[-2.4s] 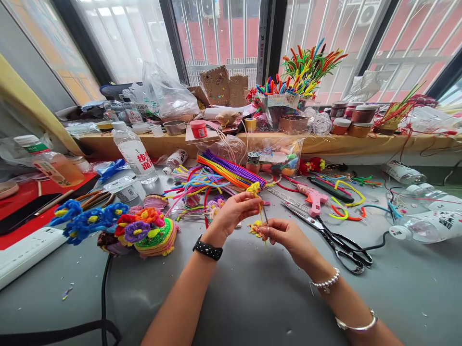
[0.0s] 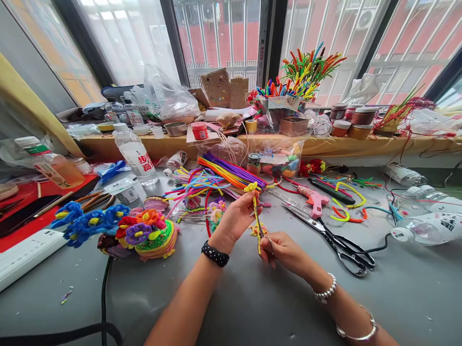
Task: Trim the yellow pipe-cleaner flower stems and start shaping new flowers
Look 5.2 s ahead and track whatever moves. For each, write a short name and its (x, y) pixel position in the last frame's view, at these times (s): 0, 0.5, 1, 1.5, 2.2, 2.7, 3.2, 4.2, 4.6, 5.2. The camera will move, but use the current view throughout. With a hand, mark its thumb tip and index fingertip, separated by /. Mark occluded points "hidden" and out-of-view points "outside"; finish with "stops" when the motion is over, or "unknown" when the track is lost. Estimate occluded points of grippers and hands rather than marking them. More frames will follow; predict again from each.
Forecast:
small metal scissors: (261, 234) (265, 232) (266, 234) (265, 233) (266, 226) (281, 219) (281, 219) (280, 221) (279, 220) (267, 235)
left hand: (253, 195)/(254, 192) (254, 195)/(255, 193) (262, 199)/(263, 197) (259, 197)/(259, 195) (255, 195)/(256, 193) (257, 196)/(260, 193) (256, 196)/(256, 195) (251, 191)/(251, 182) (250, 191)/(251, 188) (256, 195)/(257, 188)
right hand: (259, 238)/(266, 263) (270, 239)/(262, 265) (270, 237)/(264, 263) (264, 234)/(265, 261) (261, 232)/(259, 258) (267, 224)/(265, 243) (266, 225)/(264, 238) (265, 228)/(262, 239) (264, 229)/(261, 241) (272, 241)/(253, 272)

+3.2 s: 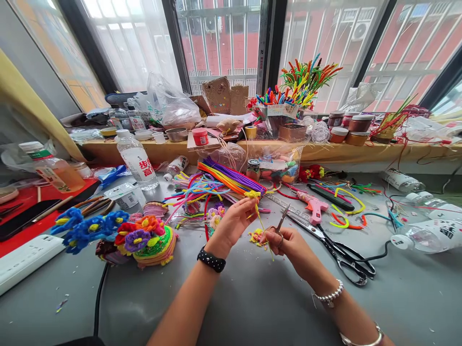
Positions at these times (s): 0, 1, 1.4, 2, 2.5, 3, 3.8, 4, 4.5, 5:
yellow pipe-cleaner flower: (257, 210) (255, 211) (255, 212) (259, 216) (264, 221) (264, 223) (261, 220) (261, 217) (265, 220) (265, 222)
small metal scissors: (280, 226) (278, 227) (278, 226) (266, 242) (268, 241) (267, 242) (267, 242) (267, 240) (267, 238) (270, 241)
left hand: (255, 202)/(255, 202) (250, 198)/(250, 188) (249, 197)/(250, 194) (255, 201)/(256, 194) (262, 207)/(264, 201) (262, 208)/(265, 203) (259, 205)/(261, 200) (257, 203)/(259, 199) (262, 207)/(264, 202) (262, 207)/(265, 202)
right hand: (265, 232)/(263, 245) (263, 235)/(261, 246) (263, 236)/(260, 248) (270, 249)/(252, 280) (281, 253)/(256, 282) (277, 257)/(257, 283) (268, 250)/(264, 279) (263, 248)/(265, 276) (279, 250)/(258, 276) (270, 247)/(266, 277)

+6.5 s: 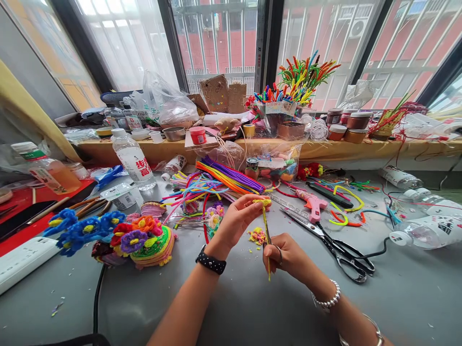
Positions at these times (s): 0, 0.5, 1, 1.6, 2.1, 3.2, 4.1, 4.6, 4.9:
yellow pipe-cleaner flower: (265, 219) (257, 210) (257, 210) (258, 207) (257, 211) (261, 216) (273, 206) stops
small metal scissors: (269, 238) (278, 230) (278, 229) (287, 223) (267, 237) (265, 239) (275, 230) stops
left hand: (261, 205)/(265, 200) (253, 199)/(254, 194) (258, 201)/(250, 182) (256, 199)/(253, 187) (260, 204)/(253, 192) (265, 206)/(261, 196) (274, 225)/(270, 232) (276, 230)/(269, 235) (275, 231)/(268, 235)
right hand: (263, 246)/(270, 274) (261, 240)/(264, 254) (262, 235)/(261, 258) (269, 228)/(265, 244) (264, 247)/(259, 262) (262, 249)/(258, 272) (266, 236)/(267, 253) (275, 240)/(264, 260) (274, 237)/(265, 262)

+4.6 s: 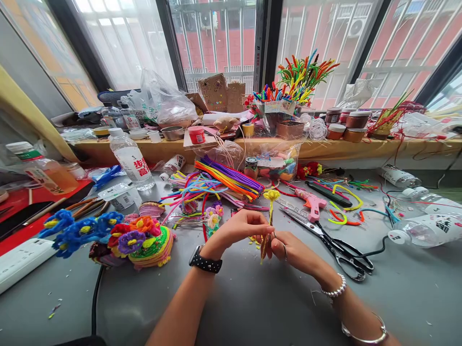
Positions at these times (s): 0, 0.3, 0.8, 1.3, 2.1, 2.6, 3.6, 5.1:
right hand: (275, 240)/(263, 260) (273, 238)/(264, 262) (267, 238)/(272, 265) (267, 239)/(271, 269) (268, 238)/(267, 262) (263, 237)/(272, 266) (269, 237)/(263, 263) (266, 238)/(273, 267)

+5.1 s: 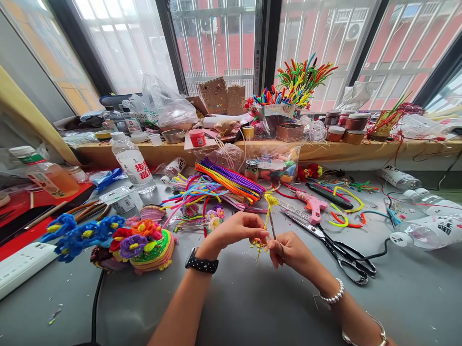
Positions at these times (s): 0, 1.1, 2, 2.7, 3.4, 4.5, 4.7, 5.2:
small metal scissors: (274, 234) (272, 238) (299, 220) (281, 227) (277, 229) (272, 238) stops
left hand: (271, 235)/(265, 238) (271, 234)/(265, 237) (271, 243)/(266, 245) (265, 227)/(260, 231) (265, 224)/(265, 233) (270, 236)/(268, 242) stops
right hand: (267, 241)/(275, 271) (265, 243)/(272, 271) (278, 222)/(272, 221) (266, 233)/(263, 234) (269, 236)/(255, 245) (267, 242)/(261, 266) (263, 243)/(265, 268) (265, 243)/(267, 270)

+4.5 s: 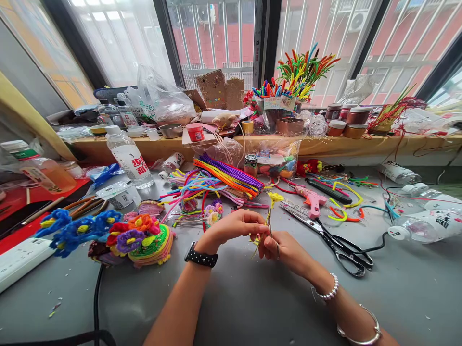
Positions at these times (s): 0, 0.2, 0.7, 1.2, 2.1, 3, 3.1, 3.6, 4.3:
right hand: (265, 237)/(259, 260) (262, 237)/(263, 262) (264, 237)/(266, 263) (264, 238)/(266, 263) (263, 238)/(270, 261) (263, 239)/(273, 263) (264, 239)/(272, 262) (264, 240)/(272, 262) (265, 238)/(268, 263)

